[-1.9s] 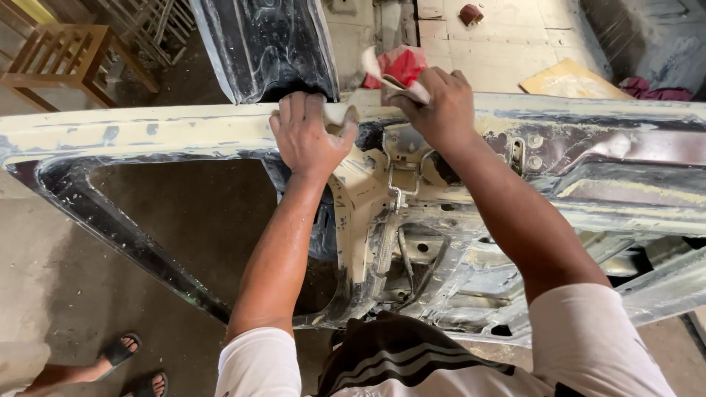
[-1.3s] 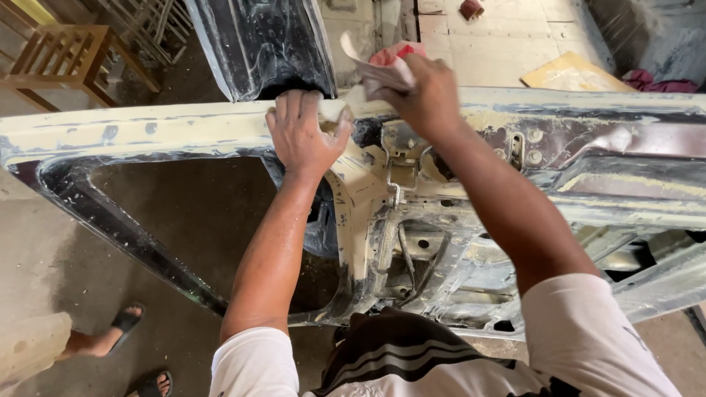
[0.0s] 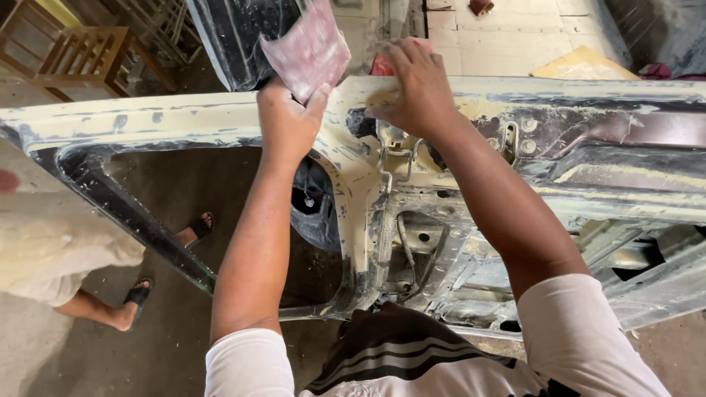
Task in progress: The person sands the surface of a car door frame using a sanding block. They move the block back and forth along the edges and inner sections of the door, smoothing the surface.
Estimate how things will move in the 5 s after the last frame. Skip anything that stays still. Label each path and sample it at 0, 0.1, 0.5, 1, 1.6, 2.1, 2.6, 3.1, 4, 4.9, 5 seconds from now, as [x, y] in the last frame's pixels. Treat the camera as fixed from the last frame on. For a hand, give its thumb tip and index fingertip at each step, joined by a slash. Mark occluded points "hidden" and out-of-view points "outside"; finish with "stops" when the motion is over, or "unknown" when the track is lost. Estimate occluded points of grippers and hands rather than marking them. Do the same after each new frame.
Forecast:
maroon sandpaper sheet with printed beige backing: [307, 53] [315, 67] [333, 87] [335, 85] [352, 102] [361, 125] [372, 111] [375, 110] [377, 107] [378, 110] [373, 122]
left hand: [326, 87]/[316, 77] [329, 88]/[316, 78] [331, 104]/[321, 102] [334, 96]/[324, 102] [327, 111]/[327, 103] [331, 113]/[330, 112] [337, 100]/[336, 101] [338, 98]/[339, 98] [342, 95]/[340, 95] [341, 104]/[339, 105] [342, 113]/[338, 108]
right hand: [374, 111]/[386, 43] [359, 121]/[373, 50] [351, 111]/[368, 70] [352, 112]/[370, 70] [360, 118]/[369, 74] [369, 105]/[374, 70] [370, 109]/[374, 82] [376, 104]/[378, 88] [380, 107]/[381, 85] [380, 107]/[382, 81] [376, 113]/[381, 90]

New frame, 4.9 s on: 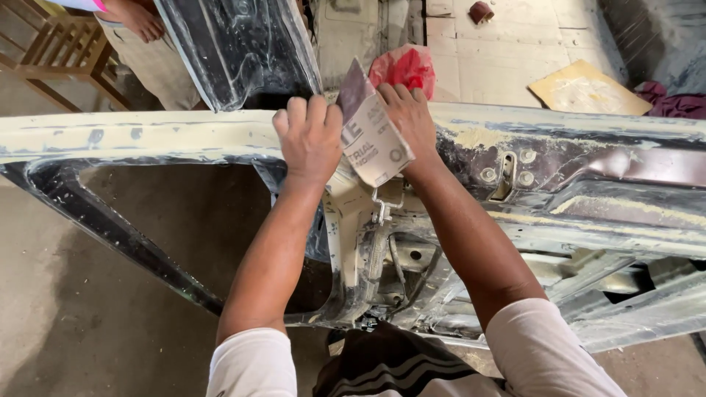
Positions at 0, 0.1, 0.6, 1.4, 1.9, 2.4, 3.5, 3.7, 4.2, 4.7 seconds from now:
maroon sandpaper sheet with printed beige backing: [370, 127] [365, 139] [369, 127] [361, 147] [377, 193] [425, 159] [460, 97] [461, 95] [435, 91] [456, 92]
left hand: [332, 119]/[330, 120] [333, 128]/[328, 123] [332, 119]/[331, 119] [328, 134]/[324, 137] [349, 169]/[347, 169] [324, 119]/[294, 101] [327, 122]/[300, 100] stops
right hand: [373, 121]/[375, 95] [368, 127]/[374, 104] [373, 124]/[376, 100] [374, 122]/[374, 84] [401, 105]/[399, 105] [408, 123]/[391, 111] [377, 110]/[395, 91] [376, 102]/[394, 80] [348, 101]/[352, 74] [369, 105]/[387, 81]

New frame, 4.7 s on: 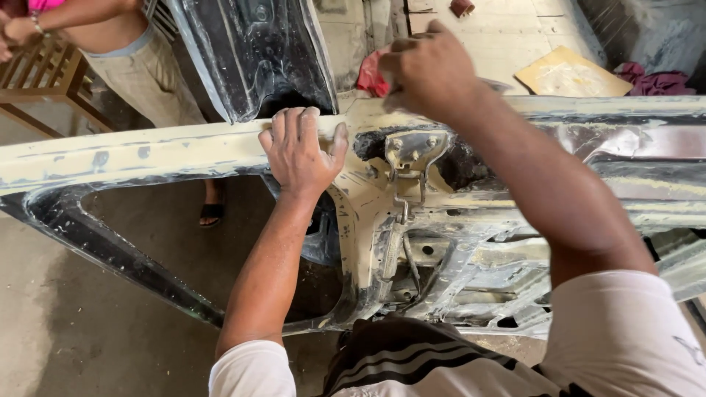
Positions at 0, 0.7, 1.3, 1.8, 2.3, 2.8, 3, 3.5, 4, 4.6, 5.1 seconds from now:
maroon sandpaper sheet with printed beige backing: [469, 88] [461, 84] [449, 80] [462, 86] [480, 91] [451, 86] [475, 101] [447, 89] [461, 90] [452, 82] [473, 92]
right hand: [382, 107]/[398, 82] [374, 117]/[387, 91] [371, 123]/[384, 95] [371, 113]/[385, 92] [391, 121]/[402, 94] [359, 108]/[365, 87] [386, 104]/[396, 90] [358, 101]/[365, 87] [368, 107]/[381, 84] [362, 114]/[372, 85] [380, 113]/[389, 84]

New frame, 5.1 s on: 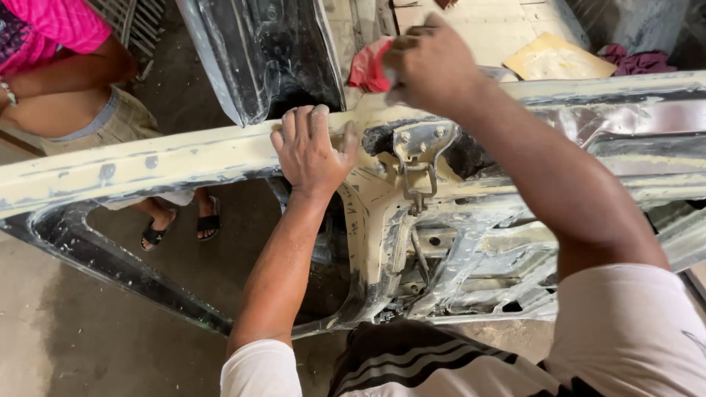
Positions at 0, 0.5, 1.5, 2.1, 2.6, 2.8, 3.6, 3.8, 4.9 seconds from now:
maroon sandpaper sheet with printed beige backing: [481, 76] [488, 65] [494, 92] [296, 123] [318, 127] [324, 125] [367, 108] [374, 101] [331, 114]
left hand: [349, 125]/[324, 110] [351, 126]/[324, 111] [397, 144]/[357, 113] [298, 148]/[299, 147] [320, 151]/[317, 137] [326, 150]/[324, 139] [365, 128]/[364, 123] [373, 122]/[370, 116] [332, 134]/[330, 123]
right hand: [390, 102]/[398, 74] [394, 104]/[398, 66] [499, 42]/[497, 38] [359, 167]/[349, 131] [366, 158]/[362, 122] [384, 144]/[390, 112] [398, 160]/[407, 109] [410, 160]/[429, 110] [370, 160]/[381, 126]

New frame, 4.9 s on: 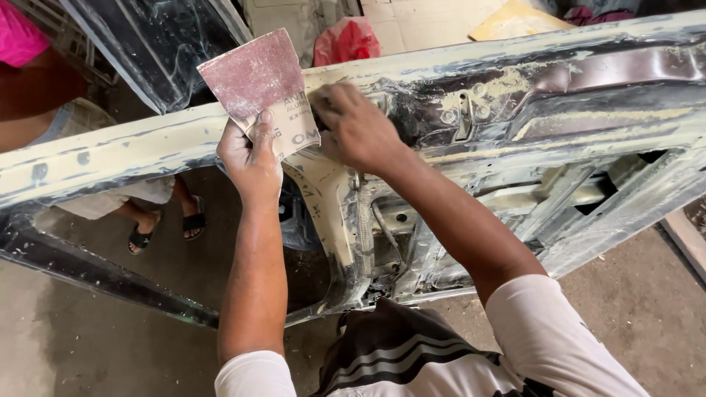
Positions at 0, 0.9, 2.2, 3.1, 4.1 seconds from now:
maroon sandpaper sheet with printed beige backing: [263, 95] [238, 108] [324, 99] [325, 33] [345, 102]
left hand: [266, 115]/[265, 105] [242, 123]/[238, 115] [287, 129]/[281, 124] [319, 26]/[305, 2] [301, 63]/[306, 61]
right hand: [318, 138]/[326, 104] [369, 105]/[382, 73] [352, 62]/[346, 80] [335, 41]/[334, 31] [360, 70]/[364, 61]

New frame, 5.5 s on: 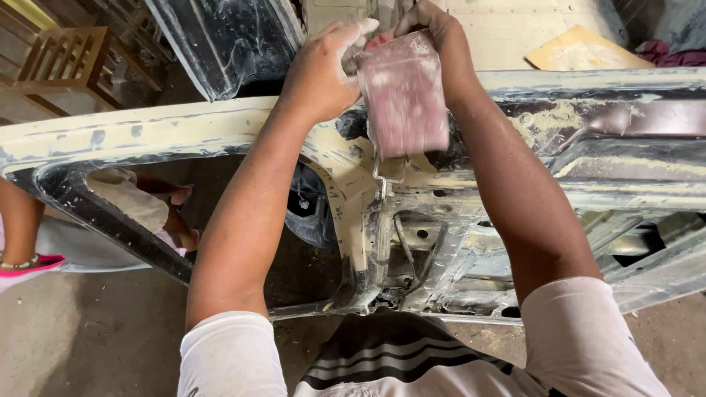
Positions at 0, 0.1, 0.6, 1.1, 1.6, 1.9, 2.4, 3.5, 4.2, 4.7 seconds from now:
maroon sandpaper sheet with printed beige backing: [403, 94] [376, 33] [391, 34] [390, 40] [354, 31] [356, 35] [381, 32] [363, 39] [385, 39] [362, 39]
left hand: [361, 72]/[368, 37] [366, 34]/[356, 13] outside/[354, 5] [379, 9]/[367, 4] [318, 60]/[319, 39] [335, 98]/[325, 76] [334, 96]/[310, 78] [332, 98]/[307, 80] [332, 100]/[310, 85] [338, 101]/[311, 85]
right hand: [414, 21]/[396, 33] [379, 64]/[388, 13] [379, 72]/[383, 45] [393, 70]/[381, 10] [354, 88]/[372, 71] [355, 86]/[365, 59] [360, 86]/[387, 53] [354, 89]/[375, 57] [367, 88]/[394, 56] [352, 86]/[373, 60]

